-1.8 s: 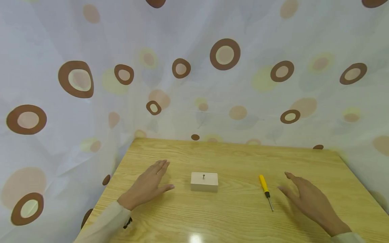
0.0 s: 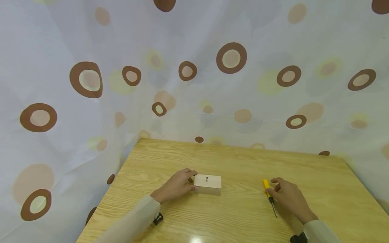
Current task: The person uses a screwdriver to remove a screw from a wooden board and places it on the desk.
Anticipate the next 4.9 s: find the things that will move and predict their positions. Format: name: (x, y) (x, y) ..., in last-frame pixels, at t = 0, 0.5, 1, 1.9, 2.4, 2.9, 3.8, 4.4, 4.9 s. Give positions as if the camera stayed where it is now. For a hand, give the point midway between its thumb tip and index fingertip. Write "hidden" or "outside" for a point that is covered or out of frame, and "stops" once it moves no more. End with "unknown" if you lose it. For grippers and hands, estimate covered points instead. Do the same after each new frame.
yellow-handled screwdriver: (269, 195) (270, 196) (271, 194) (263, 185) (257, 182) (249, 179) (235, 172) (225, 169) (218, 167)
right hand: (269, 183) (266, 182) (266, 179) (259, 167) (255, 164) (248, 162) (236, 156) (227, 153) (221, 151)

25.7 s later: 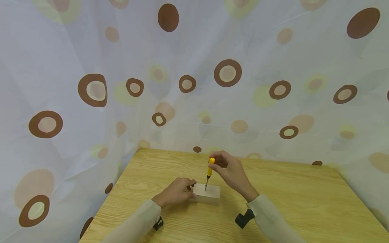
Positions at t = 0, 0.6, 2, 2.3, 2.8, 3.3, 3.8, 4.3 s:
yellow-handled screwdriver: (209, 173) (210, 172) (213, 170) (218, 173) (227, 176) (238, 182) (246, 189) (253, 197)
right hand: (213, 160) (213, 158) (217, 156) (221, 156) (232, 159) (239, 163) (246, 169) (251, 175)

